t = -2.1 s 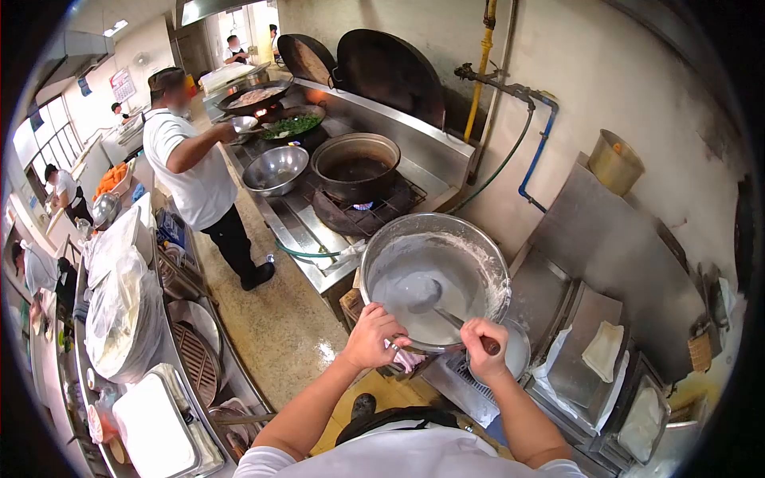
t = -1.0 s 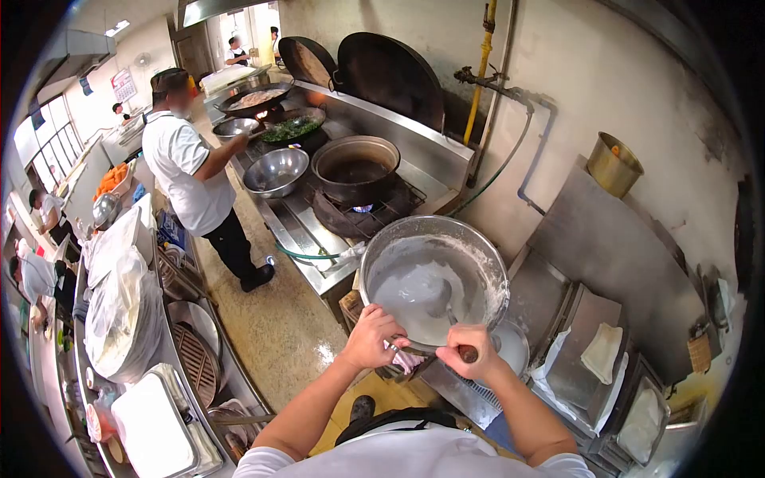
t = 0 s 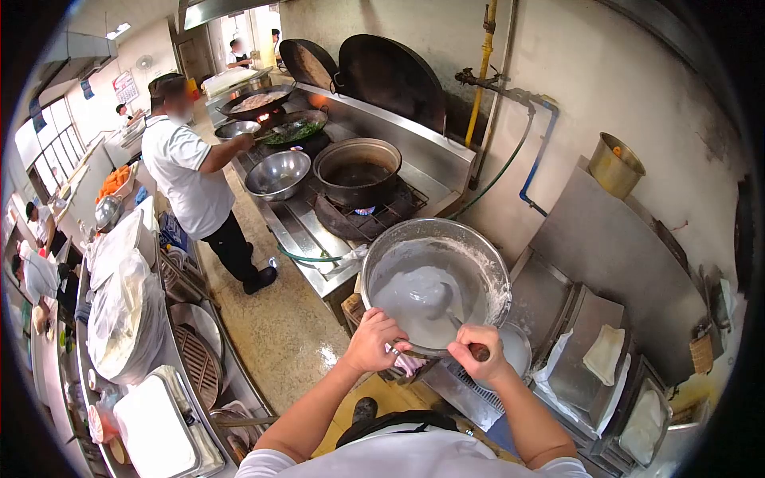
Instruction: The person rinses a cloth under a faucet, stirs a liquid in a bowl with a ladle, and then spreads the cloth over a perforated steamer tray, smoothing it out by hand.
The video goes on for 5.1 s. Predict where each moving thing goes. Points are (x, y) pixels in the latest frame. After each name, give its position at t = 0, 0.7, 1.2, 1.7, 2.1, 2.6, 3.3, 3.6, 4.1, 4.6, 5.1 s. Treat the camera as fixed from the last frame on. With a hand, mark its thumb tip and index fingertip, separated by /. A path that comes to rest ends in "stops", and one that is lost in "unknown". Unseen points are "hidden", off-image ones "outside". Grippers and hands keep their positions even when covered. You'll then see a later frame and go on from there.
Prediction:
metal ladle with wooden handle: (455, 320) (461, 340) (461, 337) (463, 334) (458, 323) (454, 322) (461, 332) (443, 320) (445, 321) (444, 329) (441, 331)
right hand: (450, 345)/(465, 352) (456, 354)/(472, 360) (456, 356)/(473, 361) (458, 357)/(475, 364) (462, 343)/(475, 352) (455, 341)/(469, 350) (451, 351)/(470, 355) (444, 342)/(460, 347) (453, 335)/(466, 344) (448, 341)/(461, 351) (448, 346)/(462, 355)

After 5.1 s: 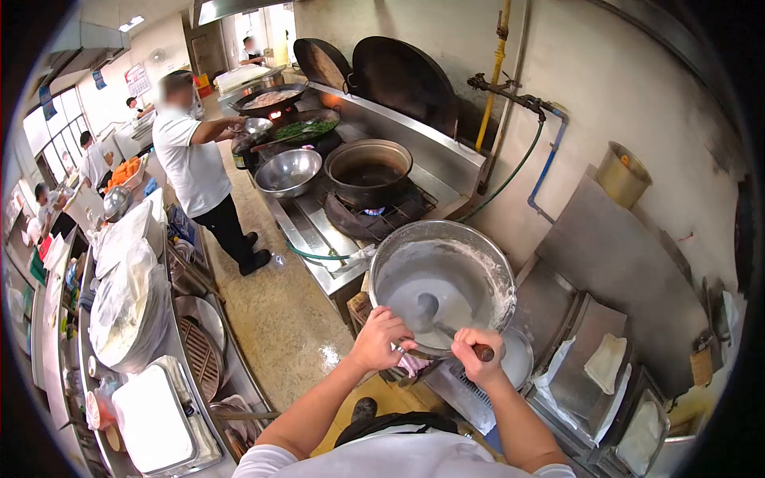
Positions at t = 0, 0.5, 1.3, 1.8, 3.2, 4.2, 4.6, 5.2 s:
metal ladle with wooden handle: (447, 330) (452, 331) (459, 331) (443, 324) (467, 323) (460, 314) (452, 322) (456, 315)
right hand: (453, 345)/(466, 354) (463, 341)/(474, 353) (448, 352)/(467, 357) (455, 332)/(462, 338) (484, 326)/(489, 334) (480, 326)/(486, 338) (478, 328)/(481, 341) (488, 320)/(486, 337)

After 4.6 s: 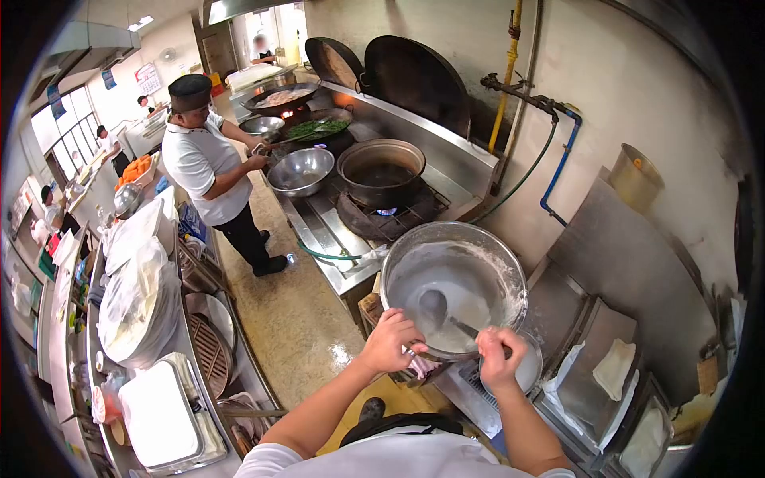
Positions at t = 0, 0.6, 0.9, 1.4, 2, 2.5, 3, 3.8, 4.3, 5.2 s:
metal ladle with wooden handle: (463, 326) (467, 320) (476, 338) (482, 333) (485, 334) (481, 324) (476, 320) (484, 339) (486, 333) (467, 331)
right hand: (489, 333)/(491, 346) (499, 325)/(497, 342) (503, 333)/(504, 350) (505, 334)/(506, 350) (512, 339)/(512, 354) (502, 336)/(505, 351) (507, 325)/(507, 342) (516, 335)/(517, 349) (505, 339)/(508, 353) (495, 338)/(496, 352)

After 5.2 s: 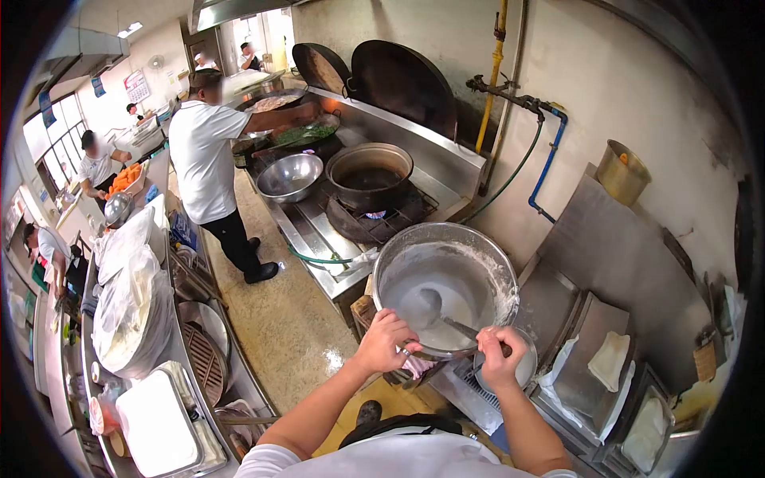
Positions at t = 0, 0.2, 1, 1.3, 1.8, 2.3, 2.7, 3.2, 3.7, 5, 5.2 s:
right hand: (488, 334)/(490, 346) (496, 332)/(500, 346) (482, 336)/(489, 350) (480, 336)/(487, 348) (490, 329)/(495, 343) (481, 334)/(488, 347) (484, 335)/(486, 349) (472, 333)/(479, 349) stops

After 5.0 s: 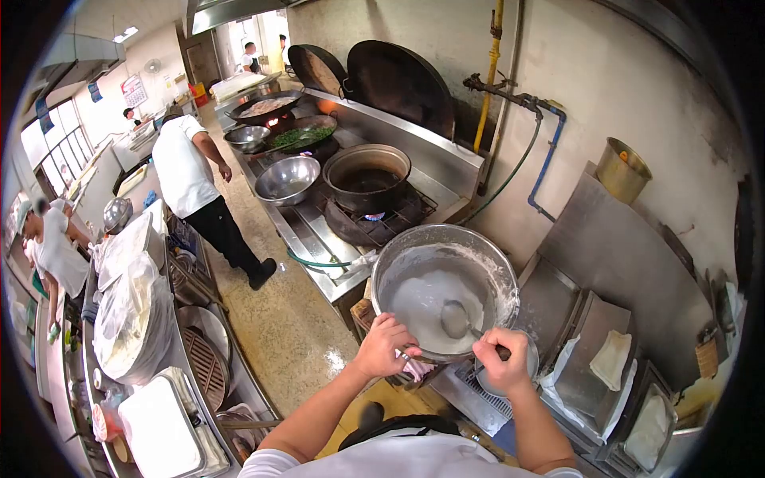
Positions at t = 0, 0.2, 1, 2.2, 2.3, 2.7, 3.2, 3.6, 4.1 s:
metal ladle with wooden handle: (475, 332) (456, 335) (468, 329) (446, 333) (453, 323) (446, 330) (446, 329) (464, 340) (477, 329)
right hand: (476, 344)/(489, 356) (473, 343)/(483, 356) (468, 354)/(480, 363) (455, 357)/(469, 364) (455, 349)/(468, 359) (444, 361)/(461, 368) (451, 355)/(465, 363) (479, 344)/(488, 359) (554, 313)/(548, 333)

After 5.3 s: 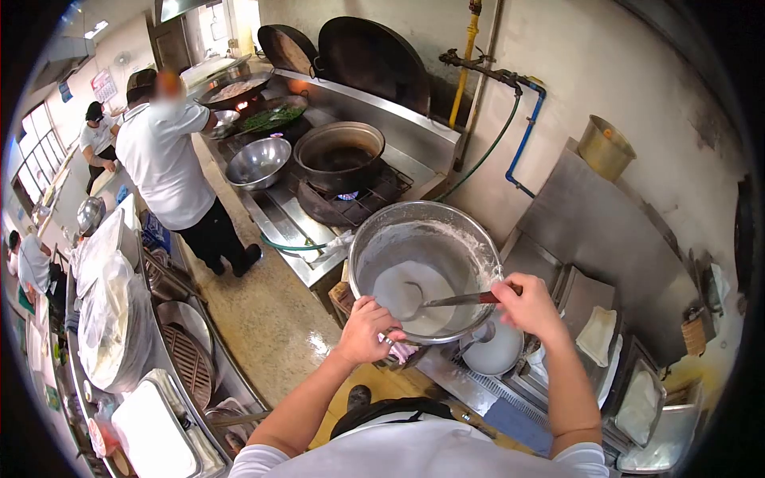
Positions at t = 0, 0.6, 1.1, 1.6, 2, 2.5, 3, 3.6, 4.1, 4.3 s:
metal ladle with wooden handle: (448, 301) (441, 298) (454, 317) (458, 318) (461, 302) (463, 305) (463, 310) (447, 306) (469, 290) (469, 291)
right hand: (496, 289)/(500, 299) (490, 331)/(494, 323) (496, 335)/(499, 334) (506, 340)/(506, 335) (499, 341)/(499, 340) (499, 343)/(501, 343) (498, 340)/(502, 338) (491, 352)/(490, 335) (508, 365)/(514, 343) (507, 349)/(508, 330)

